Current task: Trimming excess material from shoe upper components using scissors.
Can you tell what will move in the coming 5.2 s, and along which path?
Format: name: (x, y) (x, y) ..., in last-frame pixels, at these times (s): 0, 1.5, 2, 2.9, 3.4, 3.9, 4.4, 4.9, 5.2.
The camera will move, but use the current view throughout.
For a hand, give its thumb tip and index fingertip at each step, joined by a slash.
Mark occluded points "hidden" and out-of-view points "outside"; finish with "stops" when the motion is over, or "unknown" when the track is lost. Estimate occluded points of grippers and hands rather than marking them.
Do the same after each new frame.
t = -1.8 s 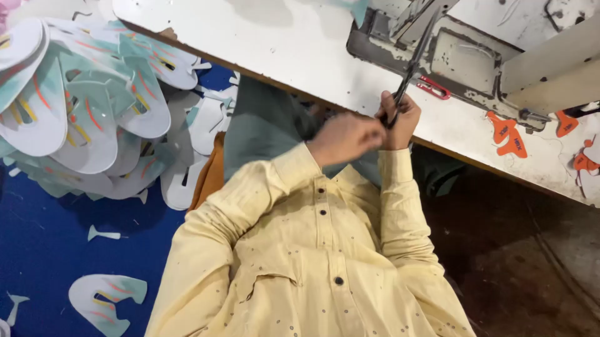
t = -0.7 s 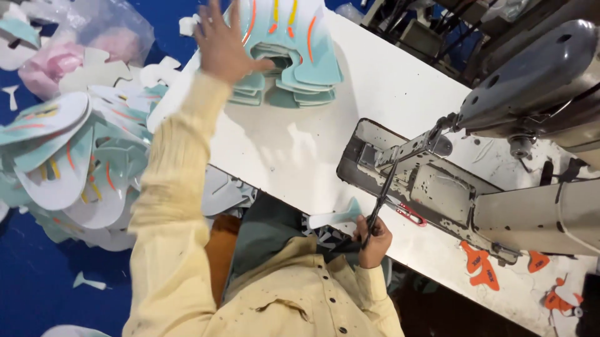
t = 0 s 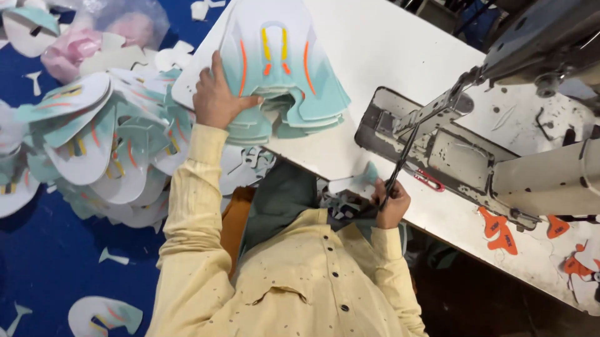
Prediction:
black metal scissors: (393, 179) (355, 167) (355, 212) (341, 166) (346, 163) (348, 165) (347, 171) stops
stack of teal and white shoe uppers: (279, 86) (249, 57) stops
teal and white shoe upper: (276, 51) (273, 94) (275, 97) (291, 105) (313, 104) (327, 114) (334, 120) (337, 131) (340, 139)
left hand: (260, 103)/(212, 51) (249, 135)/(261, 132) (277, 153)/(282, 138) (288, 147)/(286, 137) (295, 138)/(295, 136) (296, 135)/(296, 131) (301, 134)/(300, 128) (305, 146)/(306, 141) (309, 154)/(311, 146)
right hand: (379, 179)/(379, 189) (345, 192)/(343, 197) (341, 206)/(336, 213) (342, 210)/(336, 199) (336, 191)/(336, 193) (341, 194)/(340, 196) (340, 199)/(343, 204) (339, 202)/(343, 209) (337, 201)/(341, 209)

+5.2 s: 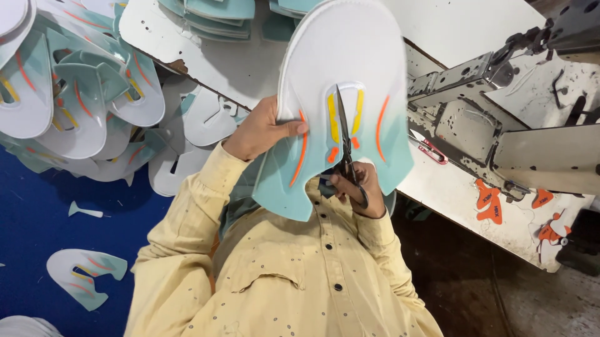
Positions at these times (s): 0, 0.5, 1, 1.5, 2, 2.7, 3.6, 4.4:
black metal scissors: (347, 150) (350, 143) (351, 125) (352, 90) (350, 99) (346, 112) (352, 97) (357, 126)
teal and white shoe upper: (344, 110) (348, 123) (349, 119) (354, 108) (365, 111) (367, 115) (354, 81) (362, 119)
left hand: (307, 129)/(308, 116) (319, 109)/(319, 80) (312, 111)/(314, 87) (303, 115)/(302, 80) (304, 124)/(302, 92) (312, 112)/(312, 81) (315, 91)/(317, 79) (330, 127)/(333, 112)
right hand: (334, 178)/(336, 185) (337, 175)/(329, 166) (336, 170)/(333, 163) (329, 168)/(326, 154) (326, 172)/(322, 169) (335, 178)/(332, 174) (359, 184)/(358, 180) (366, 185)/(365, 181)

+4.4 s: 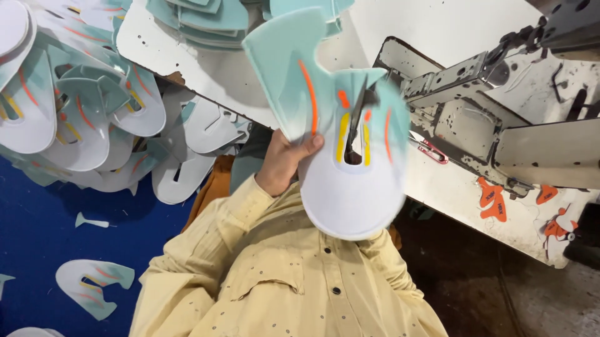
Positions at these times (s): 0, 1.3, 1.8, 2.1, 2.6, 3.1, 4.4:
black metal scissors: (354, 131) (334, 146) (340, 144) (350, 144) (347, 153) (339, 131) (353, 146)
teal and white shoe upper: (349, 131) (310, 156) (177, 115) outside stops
teal and white shoe upper: hidden hidden outside outside outside (294, 43) (336, 77)
left hand: (321, 137)/(325, 122) (294, 142)/(298, 125) unknown
right hand: (365, 190)/(364, 186) (357, 171)/(358, 167) (329, 169)/(332, 177) (336, 171)/(335, 180) (335, 177)/(334, 185) (322, 192)/(313, 181) (341, 177)/(338, 172)

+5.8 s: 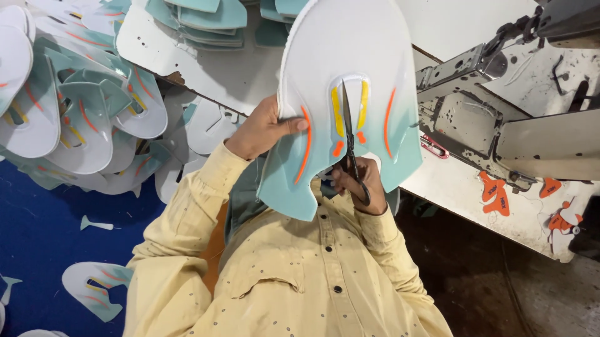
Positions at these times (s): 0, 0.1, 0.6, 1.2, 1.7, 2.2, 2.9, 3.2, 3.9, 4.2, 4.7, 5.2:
black metal scissors: (350, 145) (349, 142) (341, 148) (345, 147) (353, 106) (341, 86) (352, 100) (340, 102) (340, 95) (344, 89) (351, 117) (340, 122)
teal and white shoe upper: (347, 105) (345, 102) (337, 119) (339, 127) (342, 114) (336, 106) (362, 107) (366, 97) (339, 84) (339, 81) (347, 115) (343, 120)
left hand: (307, 125)/(310, 108) (306, 121)/(310, 108) (311, 95)/(308, 66) (315, 110)/(313, 88) (309, 94)/(313, 72) (298, 99)/(293, 75) (307, 118)/(300, 87) (293, 107)/(292, 77) (315, 116)/(311, 101) (299, 87)/(301, 74) (318, 118)/(319, 107) (309, 120)/(311, 110)
right hand: (338, 173)/(337, 176) (336, 172)/(336, 177) (330, 176)/(325, 174) (332, 176)/(327, 172) (343, 168)/(348, 148) (334, 164)/(335, 149) (333, 171)/(329, 164) (334, 173)/(330, 170) (338, 165)/(337, 157) (356, 179)/(355, 171) (360, 183)/(361, 171) (359, 189)/(362, 174)

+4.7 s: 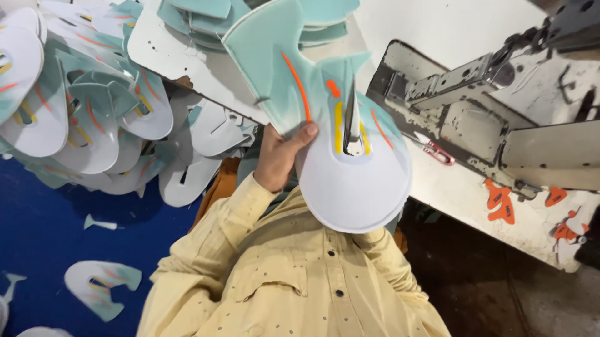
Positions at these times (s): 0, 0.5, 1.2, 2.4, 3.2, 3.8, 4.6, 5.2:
black metal scissors: (350, 124) (339, 129) (338, 131) (365, 139) (337, 129) (342, 150) (341, 153) (333, 153)
teal and white shoe upper: (342, 126) (338, 131) (319, 154) (4, 80) stops
teal and white shoe upper: hidden hidden hidden hidden (288, 71) (311, 89) (328, 93) (325, 110)
left hand: (315, 127)/(316, 116) (306, 129)/(308, 118) (295, 136)/(299, 119) unknown
right hand: (358, 190)/(360, 177) (357, 195)/(360, 181) (335, 170)/(344, 149) (349, 170)/(341, 174) (327, 195)/(320, 179) (337, 171)/(331, 181) (333, 183)/(337, 189) (324, 182)/(328, 189)

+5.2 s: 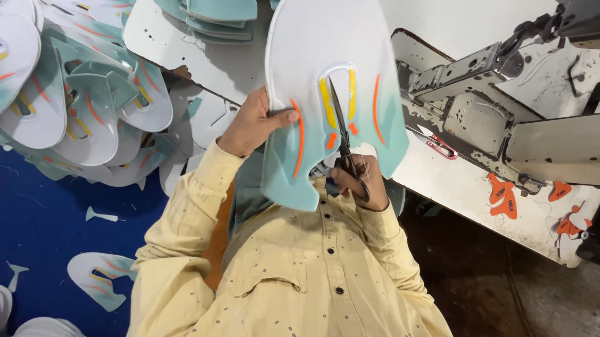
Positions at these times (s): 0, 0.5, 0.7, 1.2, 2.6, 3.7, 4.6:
black metal scissors: (344, 142) (346, 145) (347, 141) (344, 140) (343, 87) (343, 102) (348, 100)
teal and white shoe upper: (337, 98) (340, 114) (341, 115) (334, 109) (348, 112) (366, 105) (351, 94)
left hand: (298, 115)/(300, 99) (312, 100)/(311, 71) (313, 97)/(312, 63) (306, 91)/(302, 56) (307, 121)/(300, 88) (305, 123)/(301, 92) (324, 107)/(322, 92)
right hand: (335, 172)/(338, 179) (338, 172)/(332, 173) (336, 173)/(333, 172) (335, 172)/(329, 175) (338, 160)/(335, 142) (339, 177)/(335, 171) (350, 164)/(348, 155)

